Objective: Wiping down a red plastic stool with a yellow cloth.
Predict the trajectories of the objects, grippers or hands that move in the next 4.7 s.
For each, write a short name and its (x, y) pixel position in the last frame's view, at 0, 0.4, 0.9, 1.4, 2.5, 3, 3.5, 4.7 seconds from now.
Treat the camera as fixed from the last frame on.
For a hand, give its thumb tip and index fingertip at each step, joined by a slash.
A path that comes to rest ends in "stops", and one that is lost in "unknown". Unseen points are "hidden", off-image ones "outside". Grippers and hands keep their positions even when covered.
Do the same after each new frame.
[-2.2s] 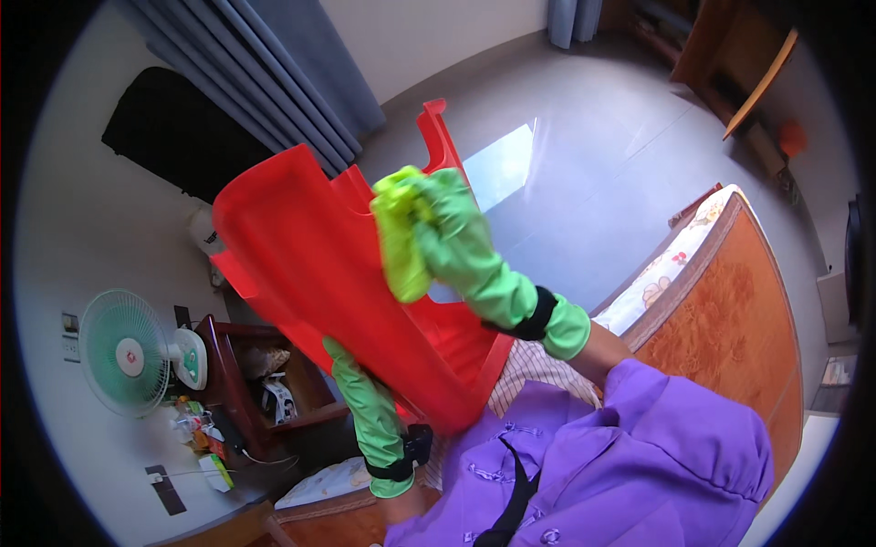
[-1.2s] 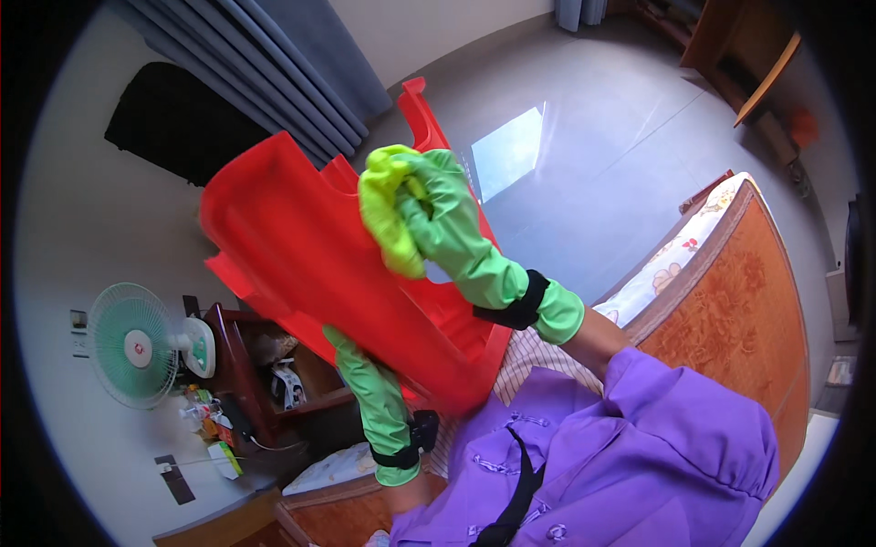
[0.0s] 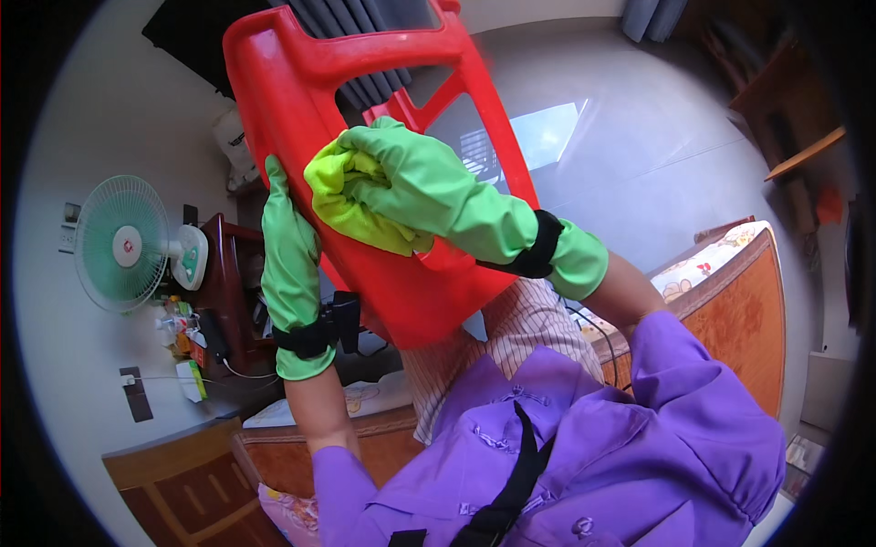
red plastic stool: (383, 164) (356, 169) (389, 162) (407, 160) (382, 172) (385, 173) (400, 163) (397, 176)
yellow cloth: (349, 198) (380, 225) (368, 204) (496, 193) (510, 196) (412, 226) (506, 193) (550, 202)
left hand: (273, 167)/(316, 151) (277, 183)/(313, 170) (326, 221)/(354, 215) (341, 206)/(374, 206) (403, 187)/(394, 217) (344, 227)/(374, 226) (341, 233)/(368, 229) (327, 241)/(355, 231)
right hand: (361, 192)/(349, 155) (379, 232)/(368, 181) (381, 218)/(360, 196) (494, 209)/(481, 188) (518, 209)/(514, 193) (433, 251)/(412, 217) (499, 219)/(503, 202) (554, 183)/(542, 173)

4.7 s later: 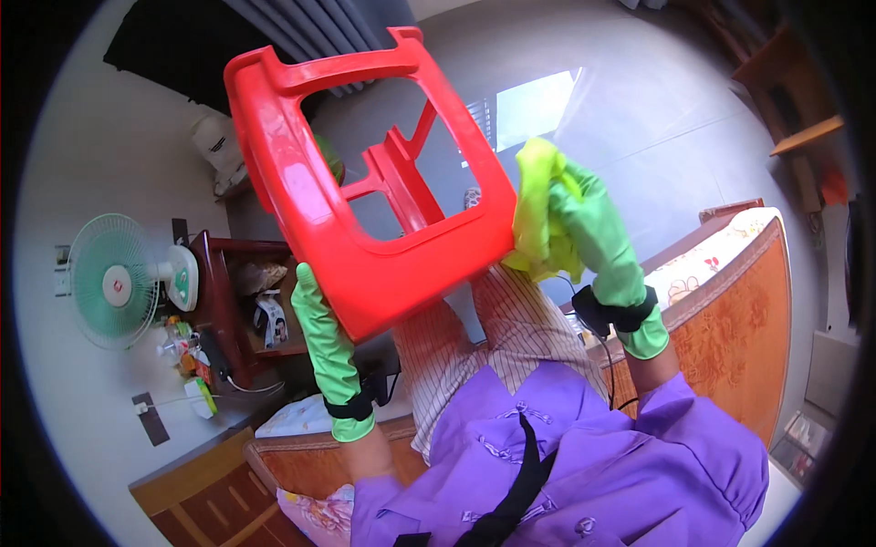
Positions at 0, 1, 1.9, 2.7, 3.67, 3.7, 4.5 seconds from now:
yellow cloth: (539, 205) (510, 218) (502, 197) (505, 202) (474, 125) (482, 143) (470, 64)
left hand: (298, 268)/(329, 249) (312, 282)/(341, 260) (307, 276)/(338, 262) (318, 282)/(343, 264) (325, 306)/(358, 283) (323, 307)/(358, 283) (336, 346)/(369, 334)
right hand: (544, 184)/(529, 169) (512, 225)/(519, 193) (504, 206)/(512, 174) (506, 209)/(510, 175) (474, 133)/(472, 109) (483, 144)/(480, 114) (474, 60)/(464, 63)

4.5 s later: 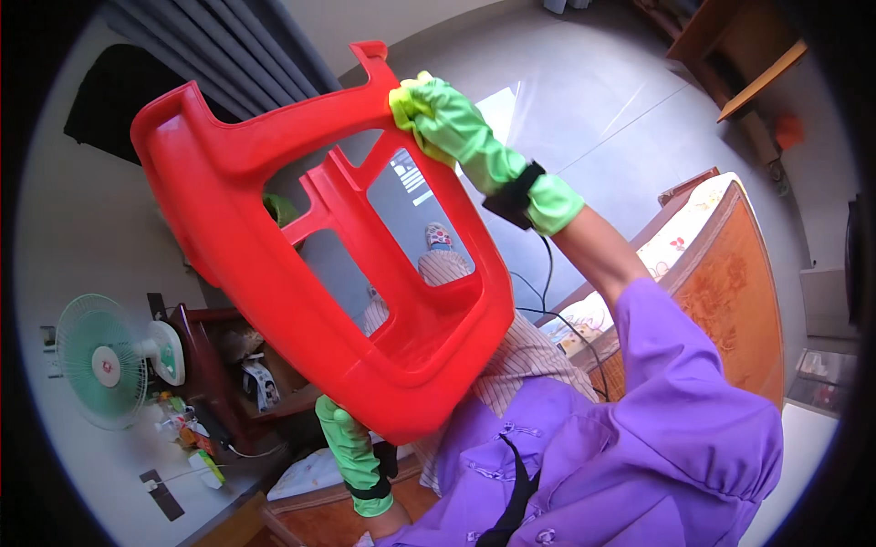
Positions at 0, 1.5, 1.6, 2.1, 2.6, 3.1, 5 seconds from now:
red plastic stool: (335, 246) (319, 253) (321, 256) (320, 254) (313, 260) (311, 265) (288, 272)
yellow cloth: (411, 112) (419, 352) (437, 333) (474, 278) (435, 328) (463, 289) (394, 350)
left hand: (335, 415)/(361, 393) (310, 382)/(340, 351) (307, 384)/(338, 352) (313, 370)/(337, 342) (304, 375)/(322, 339) (312, 370)/(333, 339) (353, 366)/(370, 354)
right hand: (415, 107)/(404, 113) (431, 363)/(397, 339) (448, 340)/(425, 309) (483, 285)/(468, 266) (450, 331)/(425, 303) (468, 303)/(454, 275) (399, 350)/(368, 330)

